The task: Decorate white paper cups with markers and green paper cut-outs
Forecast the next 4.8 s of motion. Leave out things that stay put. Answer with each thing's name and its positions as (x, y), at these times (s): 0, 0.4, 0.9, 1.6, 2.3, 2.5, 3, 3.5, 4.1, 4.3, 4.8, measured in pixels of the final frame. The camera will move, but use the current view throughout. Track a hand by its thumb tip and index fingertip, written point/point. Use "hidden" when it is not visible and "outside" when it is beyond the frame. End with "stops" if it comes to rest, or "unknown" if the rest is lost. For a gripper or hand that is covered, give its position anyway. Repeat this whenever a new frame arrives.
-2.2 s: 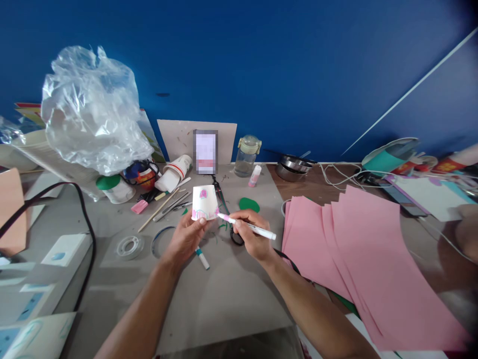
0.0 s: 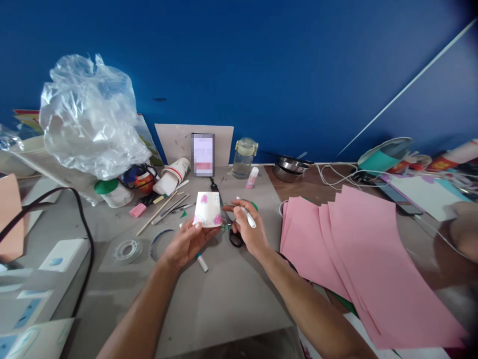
white paper cup with pink drawings: (208, 209) (221, 221) (225, 216) (221, 206) (212, 187) (204, 191) (196, 214) (197, 214) (196, 213) (196, 213) (192, 213)
white marker with pink band: (248, 216) (245, 213) (248, 210) (241, 200) (230, 180) (224, 184) (218, 200) (223, 195) (226, 196) (220, 199) (215, 200)
left hand: (203, 221)/(213, 213) (212, 230)/(224, 221) (224, 235)/(225, 215) (205, 215)/(199, 206) (187, 212)/(190, 210) (187, 212)/(188, 210) (203, 220)/(196, 206) (202, 220)/(196, 206) (201, 219)/(195, 204) (201, 220)/(194, 202) (173, 212)/(164, 200)
right hand: (236, 206)/(232, 205) (232, 206)/(231, 202) (232, 208)/(237, 200) (225, 203)/(230, 189) (217, 183)/(219, 173) (211, 188)/(213, 177) (204, 204)/(204, 190) (213, 195)/(213, 187) (216, 199)/(215, 189) (213, 206)/(208, 193) (213, 208)/(205, 200)

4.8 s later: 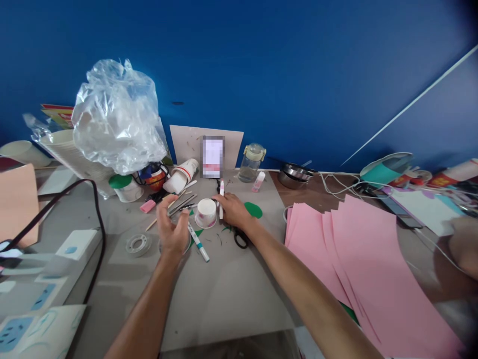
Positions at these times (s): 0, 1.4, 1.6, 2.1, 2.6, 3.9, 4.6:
white marker with pink band: (222, 200) (228, 252) (230, 248) (224, 235) (224, 250) (205, 192) (205, 192)
small white marker cap: hidden (193, 209) (192, 209) (200, 209) (202, 216) (202, 184) (202, 184)
left hand: (184, 209)/(176, 197) (194, 206)/(192, 199) (194, 206)/(192, 199) (200, 210)/(199, 201) (200, 209)/(202, 208) (173, 216)/(175, 210) (177, 211)/(179, 206)
right hand: (220, 208)/(212, 200) (213, 243)/(201, 237) (213, 239)/(201, 234) (215, 236)/(208, 215) (211, 240)/(200, 226) (225, 192)/(216, 186) (225, 203)/(221, 201)

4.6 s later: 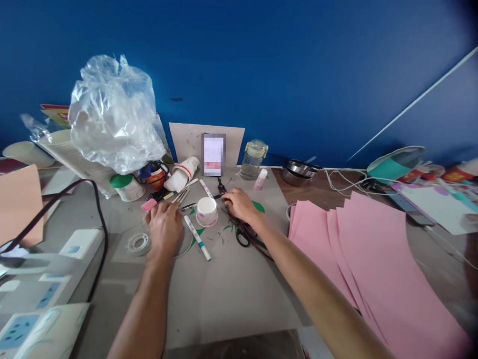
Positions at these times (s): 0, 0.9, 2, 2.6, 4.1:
black-handled scissors: (240, 230) (240, 230) (240, 230) (239, 228) (326, 198)
long black strap: (256, 242) (256, 242) (256, 242) (256, 242) (266, 237)
left hand: (179, 209)/(181, 204) (164, 205)/(166, 198) (158, 204)/(153, 195) (169, 204)/(166, 195) (256, 196)/(255, 198)
right hand: (227, 201)/(222, 199) (226, 214)/(223, 218) (259, 187)/(252, 183) (238, 236)/(241, 234) (319, 201)/(313, 208)

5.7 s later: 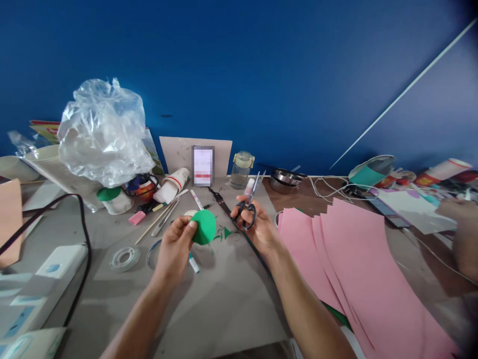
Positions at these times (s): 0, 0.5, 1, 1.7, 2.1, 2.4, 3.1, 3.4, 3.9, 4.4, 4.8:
black-handled scissors: (249, 203) (234, 210) (231, 212) (207, 248) (215, 233) (234, 216) (205, 249) (200, 251) stops
green paper circle: (203, 227) (219, 228) (213, 230) (169, 211) (176, 212) (213, 231) (178, 217) (183, 218) (182, 218) (181, 218) (178, 217)
left hand: (199, 218)/(196, 222) (217, 236)/(214, 236) (203, 228)/(202, 239) (164, 216)/(163, 221) (172, 217)/(170, 220) (222, 243)/(219, 245) (180, 218)/(179, 222) (185, 219)/(185, 221) (184, 219)/(185, 221) (182, 218)/(184, 223) (179, 218)/(181, 224)
right hand: (239, 212)/(237, 199) (221, 221)/(225, 211) (220, 226)/(222, 215) (202, 260)/(200, 251) (206, 243)/(207, 232) (220, 228)/(226, 215) (193, 260)/(198, 252) (189, 264)/(195, 255) (188, 261)/(194, 257) (188, 260)/(192, 259) (188, 265)/(193, 260)

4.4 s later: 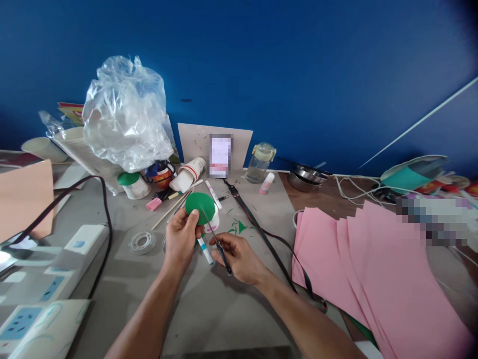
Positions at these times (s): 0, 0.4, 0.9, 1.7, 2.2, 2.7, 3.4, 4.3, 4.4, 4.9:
black-handled scissors: (218, 243) (218, 245) (217, 246) (216, 245) (222, 247) (247, 220) (257, 218) stops
green paper circle: (199, 208) (196, 207) (196, 206) (196, 207) (194, 206) (210, 213) (226, 219) (248, 239) (247, 240) (243, 237)
pink and white glue stick: (267, 183) (267, 183) (267, 183) (267, 183) (267, 183) (267, 183) (267, 183) (267, 183) (268, 183) (278, 177)
left hand: (200, 208)/(202, 213) (197, 207)/(198, 214) (197, 207)/(197, 214) (198, 207)/(198, 212) (194, 206)/(193, 212) (208, 212)/(208, 218) (226, 226)/(221, 230) (244, 239)/(236, 231) (243, 240)/(235, 233) (238, 245)/(239, 244)
right hand: (206, 252)/(209, 251) (205, 256)/(209, 252) (206, 257)/(208, 251) (206, 257)/(209, 252) (216, 256)/(216, 251) (250, 230)/(249, 218) (233, 225)/(233, 228) (269, 187)/(271, 186) (265, 185)/(270, 184) (272, 178)/(270, 181)

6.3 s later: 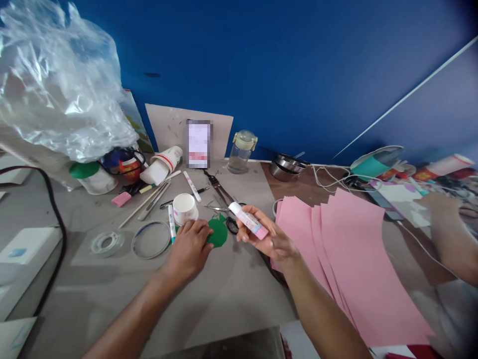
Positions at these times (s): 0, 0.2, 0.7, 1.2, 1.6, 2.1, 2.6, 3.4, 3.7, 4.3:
pink and white glue stick: (249, 220) (248, 229) (242, 234) (234, 236) (234, 238) (236, 240) (235, 235) (236, 239) (236, 238) (235, 233)
right hand: (267, 243)/(244, 213) (262, 263)/(241, 215) (234, 237)/(229, 229) (229, 240)/(226, 233) (229, 242)/(224, 233) (230, 246)/(224, 238) (232, 243)/(225, 232) stops

